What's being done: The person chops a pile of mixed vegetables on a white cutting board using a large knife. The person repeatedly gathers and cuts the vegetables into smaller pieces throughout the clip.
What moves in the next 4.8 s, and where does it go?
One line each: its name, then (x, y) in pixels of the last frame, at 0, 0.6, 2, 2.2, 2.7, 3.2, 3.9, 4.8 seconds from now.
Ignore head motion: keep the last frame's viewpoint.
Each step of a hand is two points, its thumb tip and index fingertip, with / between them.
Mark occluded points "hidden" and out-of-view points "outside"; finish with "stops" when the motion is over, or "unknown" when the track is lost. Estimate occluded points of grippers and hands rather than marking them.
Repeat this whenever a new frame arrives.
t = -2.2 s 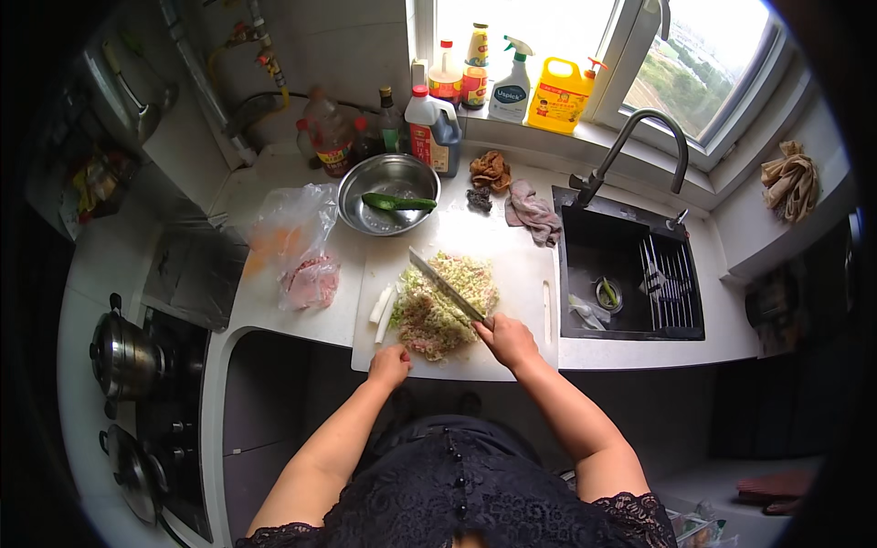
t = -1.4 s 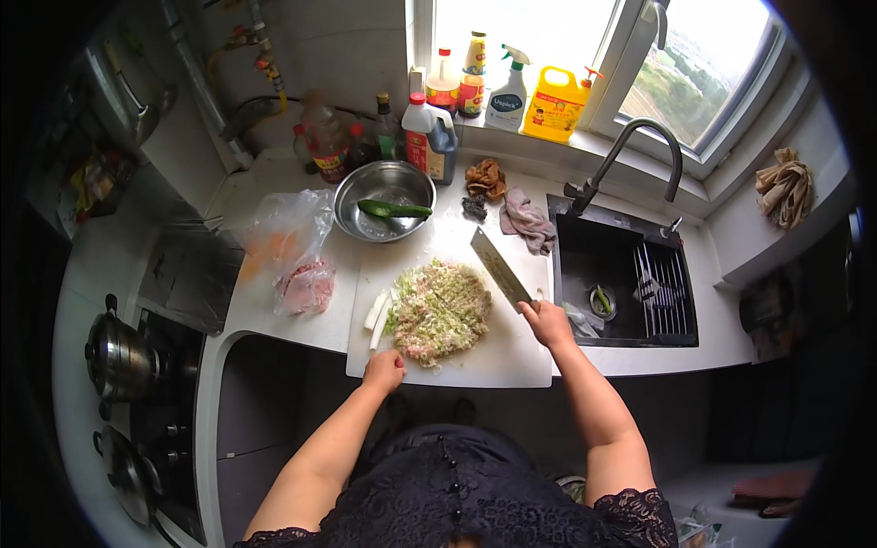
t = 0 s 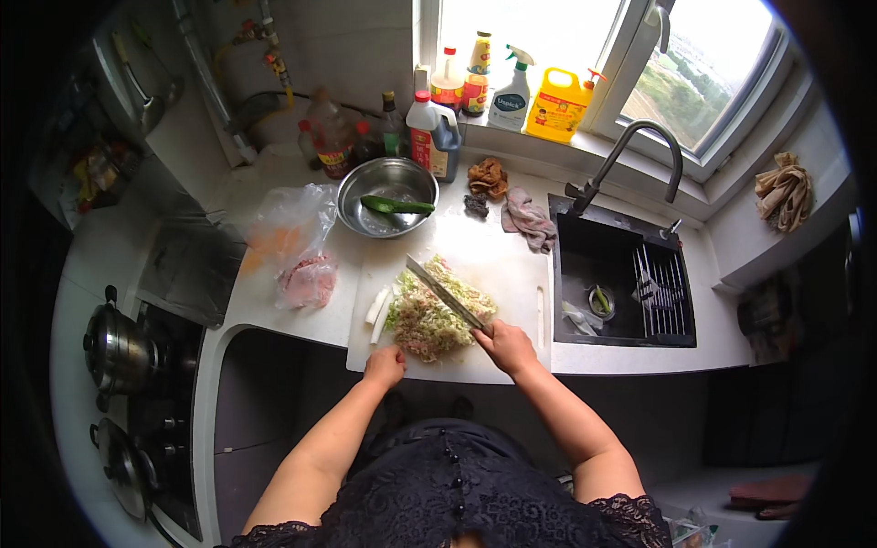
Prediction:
large steel cleaver: (445, 295) (443, 291) (442, 294) (444, 292) (443, 288) (456, 292) (452, 330) (449, 343)
left hand: (404, 365)/(398, 361) (405, 364)/(399, 360) (405, 365)/(400, 361) (405, 365)/(400, 361) (405, 365)/(399, 362) (406, 364)/(400, 361) (401, 362)/(395, 359) (387, 358)/(381, 357)
right hand: (473, 333)/(492, 337) (469, 328)/(488, 332) (465, 330)/(484, 335) (467, 329)/(486, 335) (467, 327)/(485, 331) (478, 326)/(493, 331) (500, 357)/(516, 355) (502, 347)/(514, 347)

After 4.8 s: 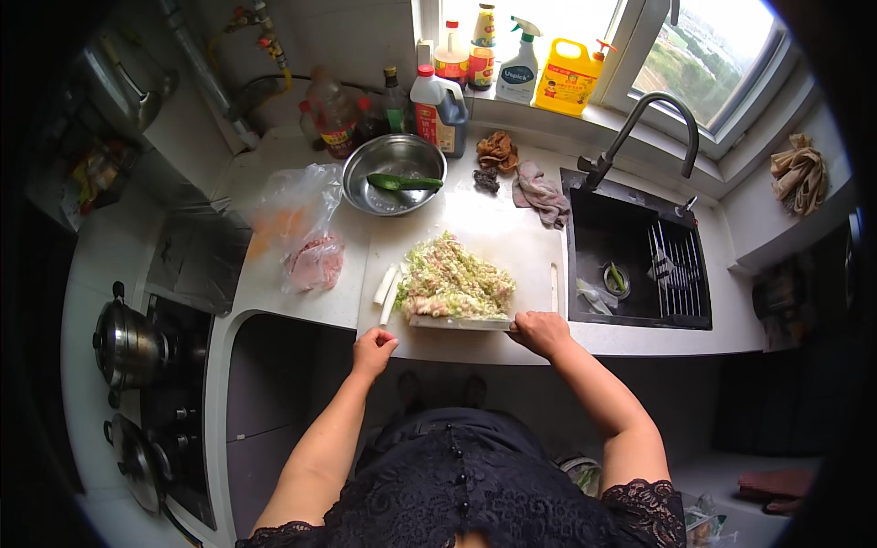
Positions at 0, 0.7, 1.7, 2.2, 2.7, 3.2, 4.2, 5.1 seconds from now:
large steel cleaver: (459, 323) (458, 269) (463, 264) (444, 276) (454, 264) (467, 268) (463, 266) (459, 267)
left hand: (397, 340)/(390, 339) (412, 343)/(406, 339) stops
right hand: (514, 327)/(526, 328) (493, 314)/(514, 316) (482, 310)/(503, 315) (464, 318)/(485, 322) (473, 311)/(493, 312) (485, 305)/(504, 312) (482, 307)/(498, 312) (478, 308)/(493, 312)

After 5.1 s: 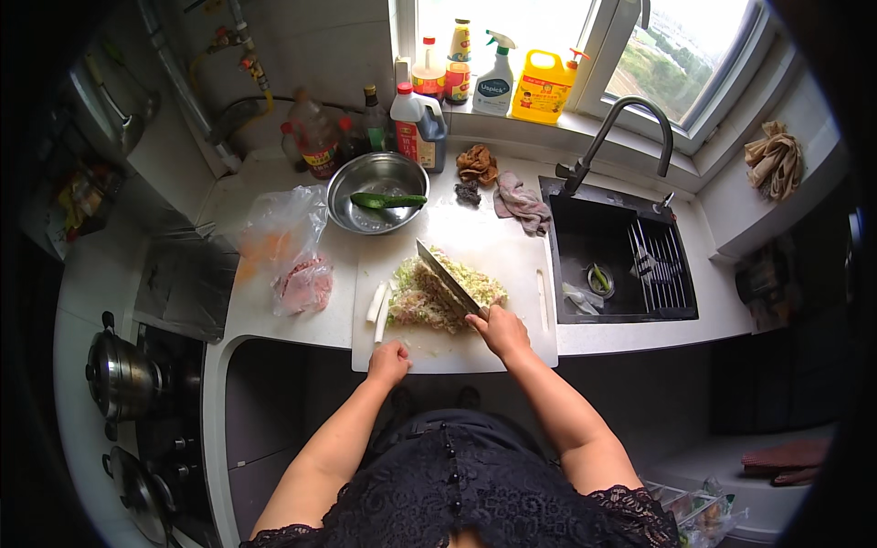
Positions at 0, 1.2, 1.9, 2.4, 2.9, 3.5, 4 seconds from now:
large steel cleaver: (447, 279) (453, 273) (452, 279) (443, 272) (437, 289) (463, 282) (467, 277)

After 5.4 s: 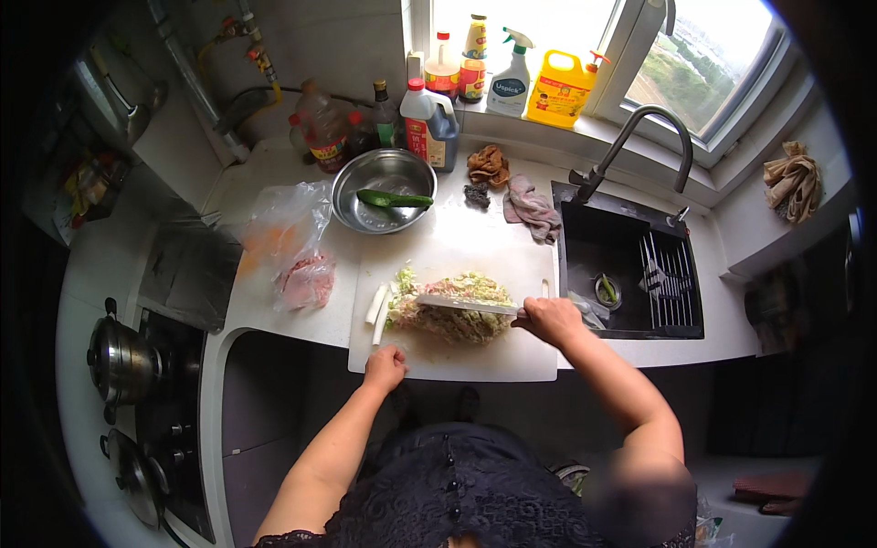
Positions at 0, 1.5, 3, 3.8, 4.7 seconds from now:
large steel cleaver: (466, 304) (467, 277) (479, 292) (477, 282) (445, 284)
right hand: (512, 323)/(532, 315) (487, 322)/(499, 341) (500, 324)/(512, 341) (497, 322)/(511, 339) (470, 326)/(485, 342)

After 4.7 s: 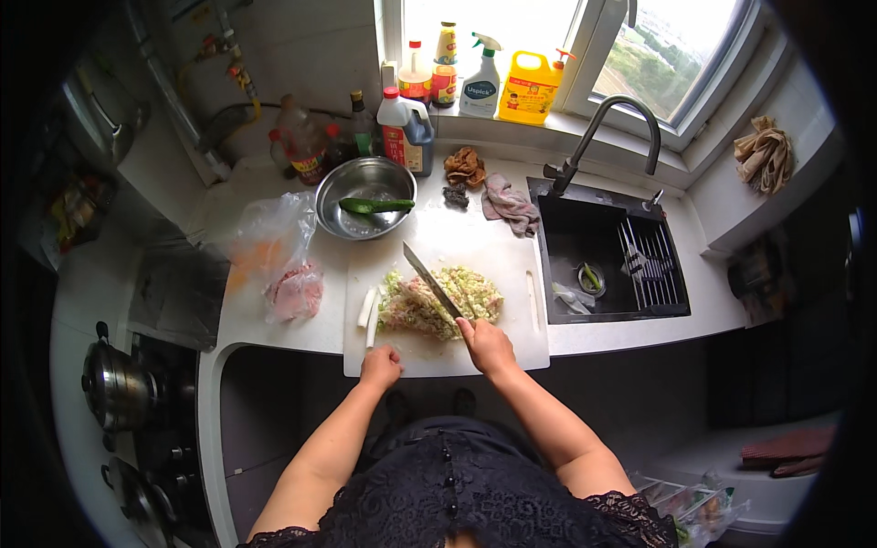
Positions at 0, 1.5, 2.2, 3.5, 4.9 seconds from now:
large steel cleaver: (432, 281) (431, 284) (434, 279) (529, 294) (441, 284)
right hand: (460, 319)/(475, 334) (459, 319)/(476, 334) (462, 320)/(479, 334) (552, 320)/(541, 345) (466, 315)/(481, 328)

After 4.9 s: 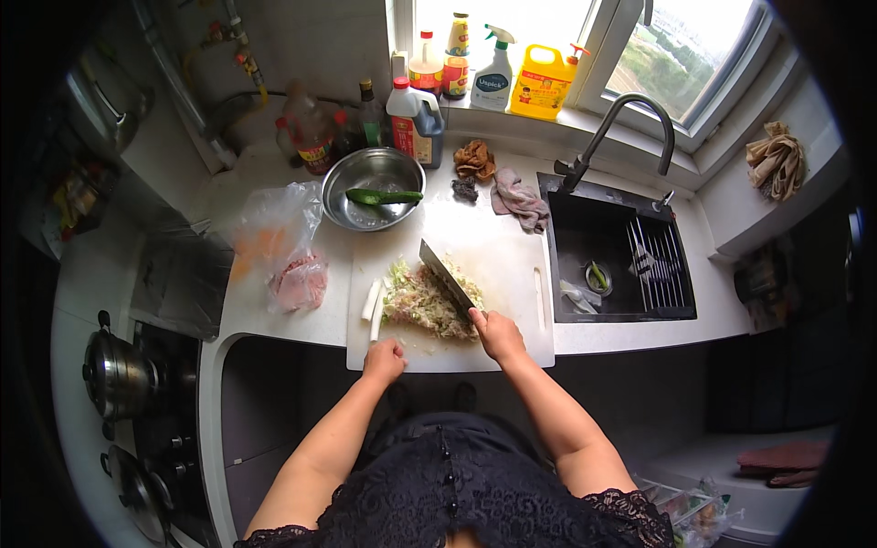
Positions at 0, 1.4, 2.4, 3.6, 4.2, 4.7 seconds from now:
large steel cleaver: (447, 278) (448, 267) (423, 276) (439, 274) (439, 274) (399, 317)
white scallion stalks: (374, 307) (374, 307) (374, 307) (377, 299) (374, 299) (351, 330)
right hand: (472, 311)/(485, 324) (477, 303)/(490, 317) (455, 316)/(472, 330) (468, 312)/(484, 326) (468, 315)/(485, 330) (434, 357)/(449, 369)

